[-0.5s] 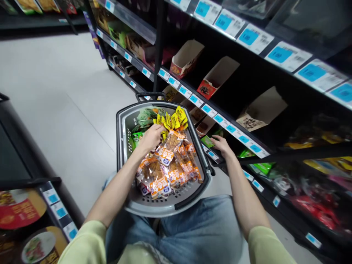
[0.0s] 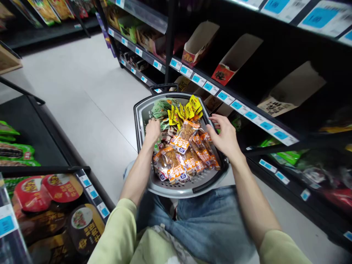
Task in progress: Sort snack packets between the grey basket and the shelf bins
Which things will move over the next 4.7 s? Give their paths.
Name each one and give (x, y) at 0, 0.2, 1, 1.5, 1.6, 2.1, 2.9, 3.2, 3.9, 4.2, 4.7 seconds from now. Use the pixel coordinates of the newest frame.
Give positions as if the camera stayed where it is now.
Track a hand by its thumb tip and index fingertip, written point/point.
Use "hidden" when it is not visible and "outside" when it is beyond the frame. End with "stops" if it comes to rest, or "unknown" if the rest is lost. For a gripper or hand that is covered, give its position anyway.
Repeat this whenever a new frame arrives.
green and white snack packet: hidden hidden (165, 118) (205, 114) (209, 115) (212, 124) (204, 129) (202, 131) (202, 133) (202, 135) (198, 138)
left hand: (160, 125)/(163, 125) (159, 128)/(160, 129) (166, 111)/(168, 110) (184, 118)/(179, 114) (192, 125)/(188, 116) (200, 136)/(197, 135) (199, 132)/(196, 130) (200, 133)/(194, 133) (199, 132)/(197, 131) (200, 133)/(199, 131) (200, 136)/(199, 132)
right hand: (209, 125)/(208, 119) (204, 126)/(203, 119) (199, 124)/(195, 122) (204, 113)/(207, 112) (209, 112)/(210, 111) (212, 111)/(210, 112) (210, 114)/(204, 117) (210, 112)/(201, 118) (209, 113)/(202, 119) (207, 116)/(201, 122) (203, 119)/(197, 124)

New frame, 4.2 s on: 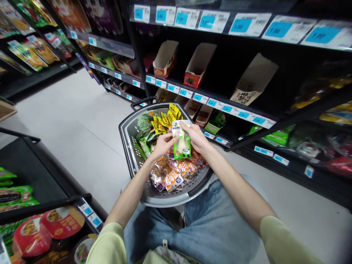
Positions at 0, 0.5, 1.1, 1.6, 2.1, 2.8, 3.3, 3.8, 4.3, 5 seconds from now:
green and white snack packet: (181, 139) (178, 143) (179, 142) (178, 142) (178, 141) (186, 135) (184, 134) stops
left hand: (179, 139)/(180, 136) (180, 141)/(180, 137) (182, 143)/(181, 136) (181, 145)/(180, 139) (182, 145)/(180, 137) (184, 149)/(182, 149) (181, 144)/(177, 147) (179, 140)/(176, 145) stops
right hand: (179, 122)/(177, 128) (176, 126)/(174, 131) (176, 125)/(176, 131) (175, 127)/(173, 132) (175, 125)/(175, 131) (190, 114)/(186, 121) (188, 114)/(183, 121) (183, 119)/(181, 122) (186, 117)/(185, 121) (186, 117)/(185, 123)

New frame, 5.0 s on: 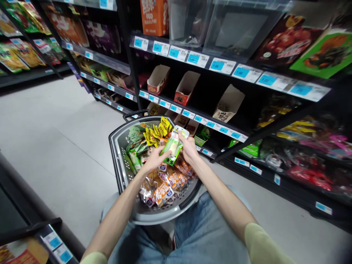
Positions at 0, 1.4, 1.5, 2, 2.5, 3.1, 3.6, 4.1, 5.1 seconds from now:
left hand: (171, 151)/(168, 155) (175, 163)/(175, 155) (175, 165)/(174, 155) (167, 154)/(173, 145) (167, 146)/(169, 152) (171, 150)/(169, 156) (171, 150)/(168, 158) (171, 151)/(165, 160) (174, 154)/(173, 159)
right hand: (178, 131)/(177, 136) (179, 131)/(177, 134) (179, 131)/(178, 134) (187, 128)/(184, 133) (180, 132)/(183, 129) (174, 135)/(176, 132) (174, 137)/(176, 133) (177, 132)/(177, 133) (176, 133)/(176, 133)

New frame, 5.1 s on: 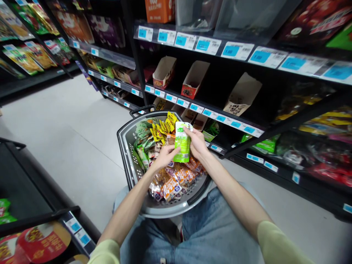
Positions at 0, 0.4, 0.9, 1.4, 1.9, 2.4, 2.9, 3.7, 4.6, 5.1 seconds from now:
green and white snack packet: (183, 142) (183, 142) (183, 142) (183, 142) (181, 141) (177, 138) (176, 139) (174, 137) (213, 134) hidden
left hand: (181, 150)/(181, 154) (180, 148)/(179, 155) (180, 148)/(181, 153) (181, 149)/(183, 149) (180, 148)/(174, 138) (173, 143)/(175, 137) (172, 139)/(172, 141) (170, 139)/(170, 139) (175, 152)/(177, 154) (171, 148)/(171, 150)
right hand: (183, 128)/(183, 128) (184, 127)/(184, 129) (184, 127)/(185, 129) (185, 127)/(185, 129) (183, 128)/(185, 131) (182, 129)/(184, 127) (178, 133)/(181, 130) (174, 144)/(174, 139) (212, 132)/(217, 134) (210, 125)/(211, 124)

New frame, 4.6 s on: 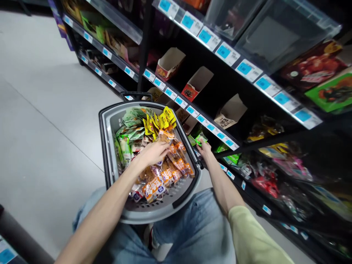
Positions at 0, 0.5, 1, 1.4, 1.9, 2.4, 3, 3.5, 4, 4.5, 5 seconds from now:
green and white snack packet: hidden hidden hidden hidden hidden (141, 131) (171, 124) (168, 127) (171, 130) (171, 133) (170, 130)
left hand: (168, 150)/(168, 153) (165, 145)/(164, 148) (149, 140)/(155, 139) (129, 140)/(134, 133) (127, 140)/(130, 143) (133, 121)/(133, 119) (159, 125)/(152, 125) (170, 143)/(164, 145) (171, 147)/(161, 149) (171, 147)/(161, 149) (171, 143)/(162, 148)
right hand: (199, 138)/(204, 141) (198, 130)/(199, 130) (193, 131)/(196, 130) (183, 127)/(181, 125) (181, 127)/(181, 124) (186, 124)/(184, 120) (169, 128)/(167, 123) (172, 126)/(167, 125) (176, 122)/(173, 121) (175, 122)/(175, 120) (174, 124)/(171, 123)

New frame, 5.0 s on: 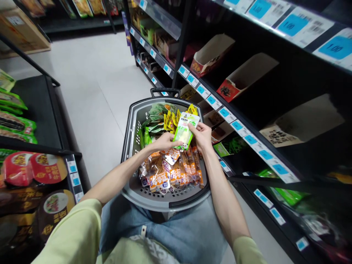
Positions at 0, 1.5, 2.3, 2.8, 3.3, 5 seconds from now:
green and white snack packet: (185, 131) (179, 121) (172, 129) (173, 131) (172, 134) hidden
left hand: (183, 144)/(173, 147) (179, 137)/(173, 141) (171, 122)/(171, 120) (173, 124)/(172, 122) (175, 126)/(175, 123) unknown
right hand: (190, 125)/(190, 123) (181, 135)/(185, 131) (177, 140)/(180, 135) (178, 137)/(179, 134) (177, 137)/(178, 135) (249, 136)/(247, 136)

